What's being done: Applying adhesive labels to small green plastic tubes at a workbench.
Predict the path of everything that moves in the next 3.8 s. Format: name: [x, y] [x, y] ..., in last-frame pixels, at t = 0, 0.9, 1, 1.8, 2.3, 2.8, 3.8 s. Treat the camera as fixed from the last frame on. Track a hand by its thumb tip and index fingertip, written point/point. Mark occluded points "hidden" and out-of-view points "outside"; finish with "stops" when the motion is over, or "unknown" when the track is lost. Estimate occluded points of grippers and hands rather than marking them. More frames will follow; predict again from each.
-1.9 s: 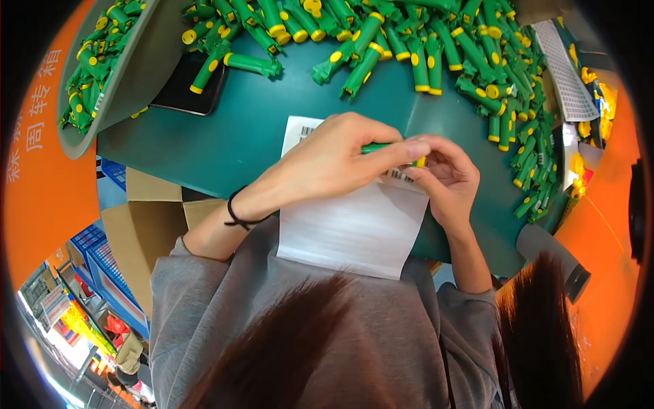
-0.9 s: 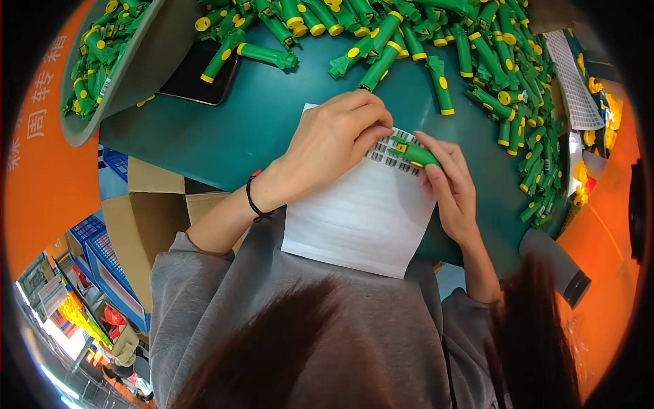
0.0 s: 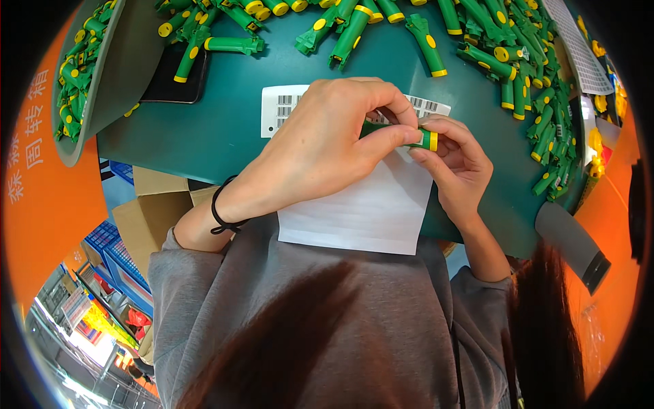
green tube with yellow cap: [401, 135] [410, 162] [416, 164] hidden hidden hidden hidden
green tube with yellow cap: [427, 46] [427, 46] [427, 46] [424, 43] [428, 125] [406, 126] [392, 115]
left hand: [404, 136]/[403, 127] [436, 167]/[434, 160] [433, 173]/[439, 162] [72, 67]/[65, 55] [374, 101]/[378, 92] [398, 119]/[400, 109] [365, 104]/[366, 117]
right hand: [412, 157]/[424, 122] [545, 139]/[442, 48] [551, 146]/[420, 36] [435, 55]/[449, 40] [444, 128]/[442, 102] [423, 144]/[432, 108] [421, 144]/[428, 106]

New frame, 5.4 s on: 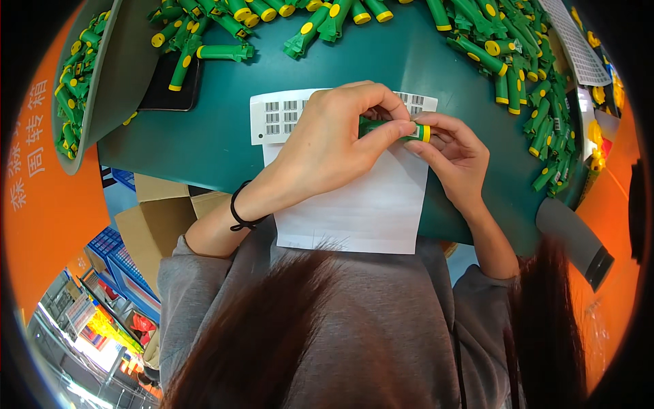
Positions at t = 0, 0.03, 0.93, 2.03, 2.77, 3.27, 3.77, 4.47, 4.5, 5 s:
green tube with yellow cap: [393, 130] [394, 130] [92, 35] hidden hidden hidden hidden hidden hidden hidden
green tube with yellow cap: [377, 9] [377, 9] [377, 9] [416, 125] [410, 134] [416, 133] hidden hidden hidden hidden
green tube with yellow cap: [478, 55] [478, 55] [478, 55] [478, 55] [478, 55] [478, 55] [488, 56] [420, 129] [420, 129] [411, 133]
left hand: [402, 128]/[398, 118] [402, 127]/[398, 118] [81, 64]/[108, 48] [390, 94]/[386, 89] [419, 133]/[414, 122] [405, 135]/[400, 123] [300, 49]/[301, 24] [405, 105]/[400, 94] [405, 104]/[400, 94] [399, 102]/[399, 96]
right hand: [410, 150]/[416, 116] [410, 150]/[416, 116] [420, 85]/[429, 48] [433, 145]/[442, 116] [424, 152]/[433, 119] [430, 147]/[448, 101] [485, 79]/[494, 59] [429, 146]/[433, 122] [429, 145]/[434, 120] [425, 148]/[427, 120]

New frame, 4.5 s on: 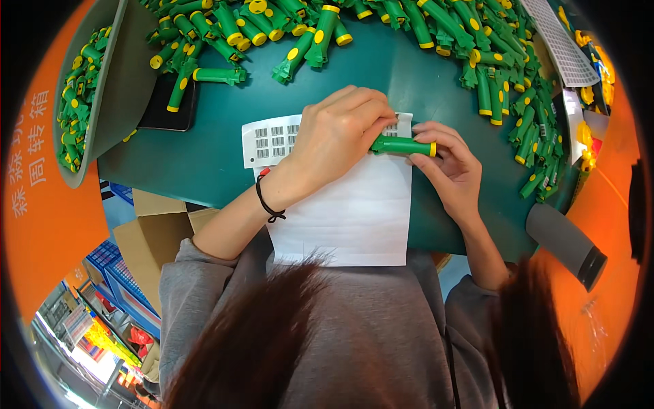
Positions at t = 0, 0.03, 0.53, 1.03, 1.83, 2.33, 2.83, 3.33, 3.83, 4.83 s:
green tube with yellow cap: [404, 146] [404, 146] [395, 151] [393, 146] [401, 155] [415, 206] [36, 118] hidden hidden hidden
left hand: [389, 124]/[384, 114] [389, 123]/[384, 113] [383, 121]/[382, 116] [401, 147]/[398, 142] [410, 155]/[396, 159] [420, 208]/[424, 193] [59, 121]/[43, 105] [276, 147]/[257, 122] [277, 149]/[269, 118] [301, 151]/[298, 120]
right hand: [413, 163]/[417, 139] [413, 161]/[417, 137] [410, 164]/[411, 138] [410, 164]/[416, 134] [414, 171]/[421, 141] [487, 197]/[399, 107] [421, 120]/[429, 89] [418, 136]/[432, 103] [415, 154]/[422, 127] [425, 154]/[428, 122]

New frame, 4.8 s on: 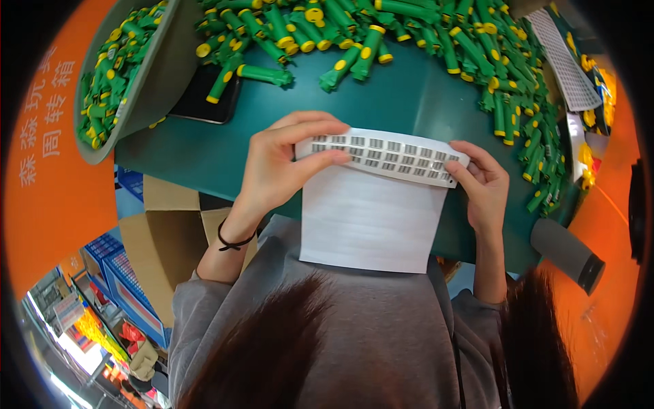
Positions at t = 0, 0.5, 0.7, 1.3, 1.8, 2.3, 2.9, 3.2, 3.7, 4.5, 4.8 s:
left hand: [340, 155]/[341, 126] [330, 153]/[334, 127] [330, 151]/[334, 129] [344, 126]/[345, 113] [338, 138]/[342, 113] [336, 136]/[333, 113] [331, 135]/[330, 115] stops
right hand: [446, 168]/[450, 139] [438, 164]/[439, 148] [438, 164]/[439, 152] [426, 140]/[430, 115] [392, 146]/[384, 127] [381, 143]/[370, 121] [382, 143]/[363, 123] [391, 143]/[382, 118] [414, 152]/[411, 131] [429, 158]/[428, 138] [438, 162]/[439, 143]

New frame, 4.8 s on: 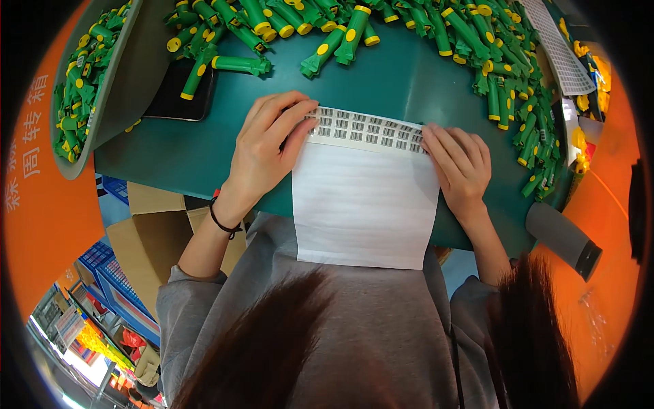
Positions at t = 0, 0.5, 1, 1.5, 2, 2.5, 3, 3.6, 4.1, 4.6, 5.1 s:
green tube with yellow cap: [504, 104] [504, 104] [504, 104] [504, 104] [501, 100] [352, 141] [351, 140] [353, 140] [352, 143] stops
left hand: [308, 124]/[309, 106] [300, 124]/[308, 105] [303, 123]/[306, 104] [301, 122]/[299, 104] [303, 113]/[299, 102] [303, 112]/[295, 108] [326, 136]/[323, 131] [349, 142]/[345, 135] [349, 141]/[344, 133] [353, 147]/[342, 140] [358, 147]/[345, 139]
right hand: [427, 147]/[428, 127] [441, 156]/[432, 139] [425, 152]/[424, 133] [452, 126]/[469, 103] [505, 122]/[511, 115] [375, 162]/[373, 132] [377, 159]/[378, 131] [376, 159]/[379, 129] [376, 160]/[379, 130] [376, 162]/[378, 134] [378, 163]/[380, 135]

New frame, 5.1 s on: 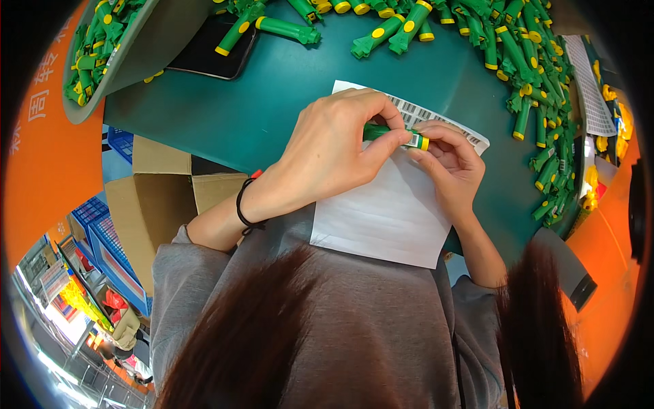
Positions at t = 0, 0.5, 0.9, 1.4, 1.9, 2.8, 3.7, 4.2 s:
green tube with yellow cap: [410, 28] [410, 28] [410, 28] [410, 28] [412, 37] [410, 135] [407, 139] [407, 141]
left hand: [402, 137]/[389, 127] [416, 143]/[408, 152] outside [361, 108]/[368, 100] [367, 100]/[367, 92] [358, 100]/[361, 91] [401, 142]/[399, 134] [406, 143]/[402, 134]
right hand: [412, 158]/[422, 131] [414, 169]/[433, 138] [414, 120]/[416, 95] [402, 115]/[403, 99] [449, 34]/[427, 14] [422, 153]/[426, 129] [419, 162]/[428, 134] [419, 163]/[427, 135]

